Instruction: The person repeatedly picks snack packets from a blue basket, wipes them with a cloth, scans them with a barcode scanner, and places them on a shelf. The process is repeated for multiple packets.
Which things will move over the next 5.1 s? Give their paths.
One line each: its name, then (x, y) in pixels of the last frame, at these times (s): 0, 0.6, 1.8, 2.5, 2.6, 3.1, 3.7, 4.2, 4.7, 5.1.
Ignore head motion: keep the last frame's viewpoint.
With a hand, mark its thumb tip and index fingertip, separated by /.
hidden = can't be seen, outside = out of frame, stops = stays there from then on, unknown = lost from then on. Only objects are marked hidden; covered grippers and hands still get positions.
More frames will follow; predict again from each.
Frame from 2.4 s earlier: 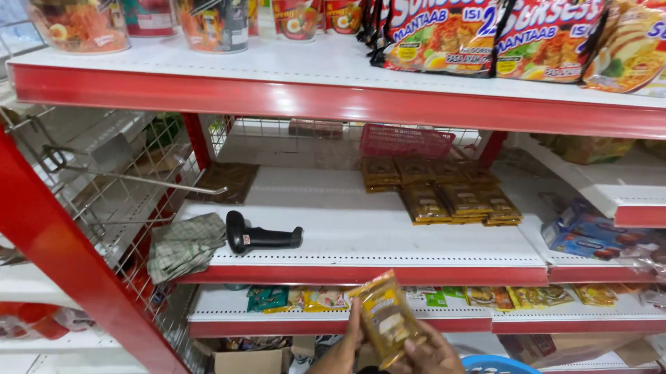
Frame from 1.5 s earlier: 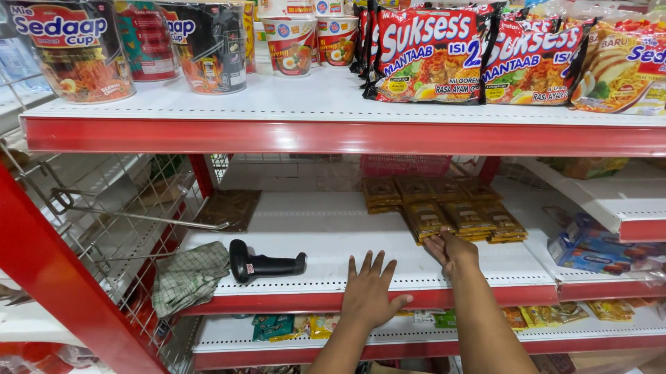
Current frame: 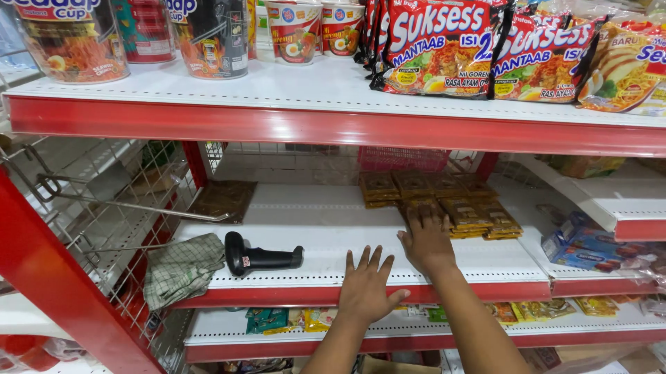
green checked cloth: (183, 269) (183, 269) (183, 269) (183, 269) (183, 269) (183, 269) (183, 269) (183, 269) (183, 269) (181, 299)
left hand: (407, 294)/(389, 255) (398, 283)/(393, 253) outside/(443, 361) outside/(441, 359) outside/(441, 358) outside/(444, 354) outside outside outside outside
right hand: (400, 233)/(413, 207) (457, 347)/(470, 325) outside outside outside outside outside outside (156, 297)/(156, 258) (199, 315)/(181, 301)

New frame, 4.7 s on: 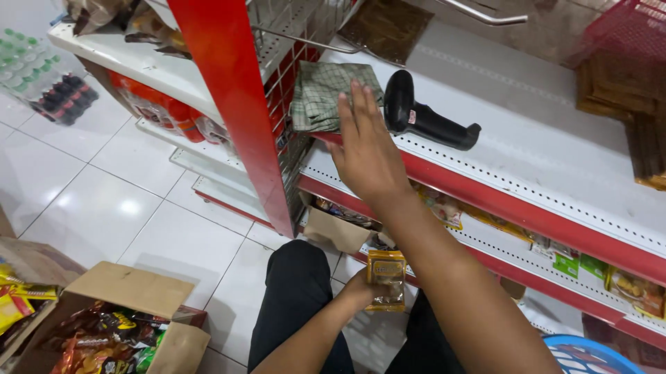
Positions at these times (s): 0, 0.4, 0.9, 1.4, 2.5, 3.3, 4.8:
gold-brown snack packet: (386, 280) (380, 269) (392, 290) (382, 278) (350, 248) (366, 257) (366, 250)
green checked cloth: (329, 96) (340, 153) (419, 274) (395, 307) (346, 282) (346, 107) (346, 107)
black barcode scanner: (425, 117) (425, 117) (425, 117) (425, 117) (425, 117) (425, 117) (387, 296)
left hand: (393, 290)/(396, 273) (382, 277)/(385, 254) (388, 265)/(403, 277) (365, 254)/(390, 260) (329, 241)/(366, 237) (361, 249)/(370, 244) (350, 244)/(362, 241)
right hand: (333, 145)/(346, 101) (362, 180)/(350, 158) (419, 295)/(428, 277) (410, 325)/(404, 304) (366, 295)/(347, 266) (354, 94)/(393, 56) (388, 297)/(392, 289)

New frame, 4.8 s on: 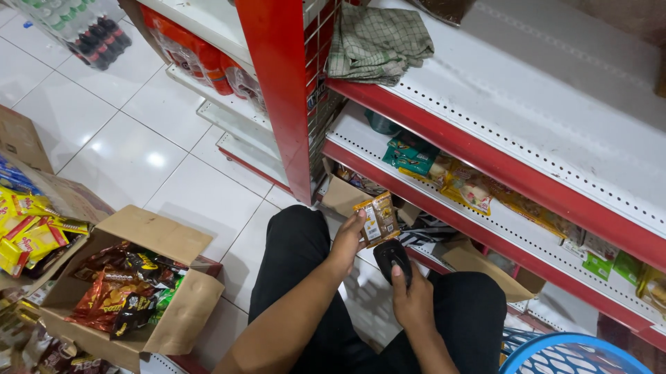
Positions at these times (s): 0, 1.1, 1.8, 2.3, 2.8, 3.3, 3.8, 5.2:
gold-brown snack packet: (377, 219) (375, 238) (397, 253) (436, 274) outside outside outside outside
black barcode scanner: (394, 265) (471, 89) stops
left hand: (361, 211)/(373, 210) (368, 219)/(385, 225) (390, 258)/(388, 251) (425, 288)/(429, 260) (540, 260)/(548, 237) (590, 218)/(580, 172) (588, 217)/(579, 172) (600, 253)/(616, 223)
right hand: (396, 265)/(400, 259) (389, 215)/(402, 184) (399, 266)/(400, 254) (430, 300)/(433, 284) outside outside outside outside

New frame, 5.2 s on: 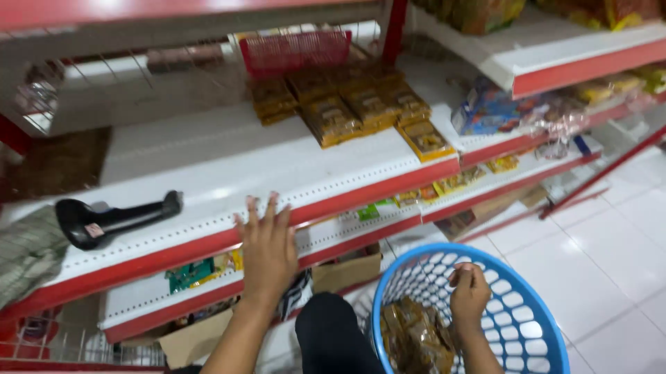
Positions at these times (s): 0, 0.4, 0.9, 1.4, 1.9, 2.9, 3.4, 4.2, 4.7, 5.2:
gold-brown snack packet: hidden hidden hidden (405, 311) (354, 356) (207, 371) (222, 364) outside (178, 371) (195, 355)
green checked cloth: (27, 255) (27, 255) (27, 255) (27, 255) (27, 255) (25, 301) (253, 315) (310, 329) outside outside
left hand: (304, 239)/(296, 215) (398, 296)/(385, 267) (382, 296)/(377, 269) (389, 282)/(377, 265) (351, 365)/(361, 338) outside/(206, 356) outside/(221, 351) (207, 368)/(226, 354) outside/(191, 345) (182, 352)/(207, 334)
right hand: (469, 264)/(458, 266) (437, 330)/(430, 332) (387, 341)/(388, 338) (399, 314)/(406, 318) (380, 327)/(380, 334) (70, 316)/(43, 306) (253, 333)/(248, 307) (321, 321)/(316, 311) outside (36, 310)/(8, 259)

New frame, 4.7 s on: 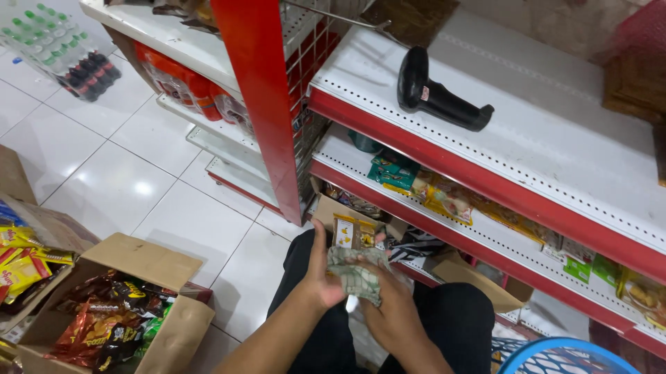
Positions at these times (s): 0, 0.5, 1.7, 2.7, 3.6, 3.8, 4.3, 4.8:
gold-brown snack packet: (355, 239) (360, 236) (358, 223) (349, 225) (382, 258) (389, 262) (520, 318) outside
green checked cloth: (356, 273) (335, 72) (335, 88) stops
black barcode scanner: (438, 97) (438, 97) (398, 264) (438, 115) (420, 117) stops
left hand: (315, 219)/(371, 229) (357, 226)/(375, 230) (345, 215)/(362, 213) (330, 214)/(364, 213) (385, 266)/(386, 247) (384, 270)/(386, 253) (484, 325)/(486, 302) (556, 232)/(545, 188)
right hand: (362, 291)/(360, 255) (323, 114)/(339, 62) (396, 265)/(401, 273) (411, 126)/(442, 101) (398, 273)/(397, 262) (407, 277)/(405, 270) (531, 353)/(536, 330) outside

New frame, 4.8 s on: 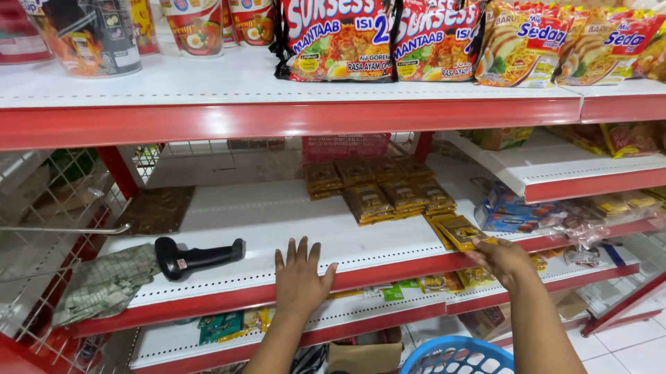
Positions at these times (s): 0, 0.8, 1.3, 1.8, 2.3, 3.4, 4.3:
gold-brown snack packet: (463, 233) (454, 228) (447, 226) (443, 223) (444, 227) stops
right hand: (478, 240)/(476, 241) (466, 237)/(469, 240) (439, 229)/(452, 210) (434, 229)/(440, 214) (446, 227)/(449, 212) (445, 244)/(448, 221) (465, 228)/(467, 216)

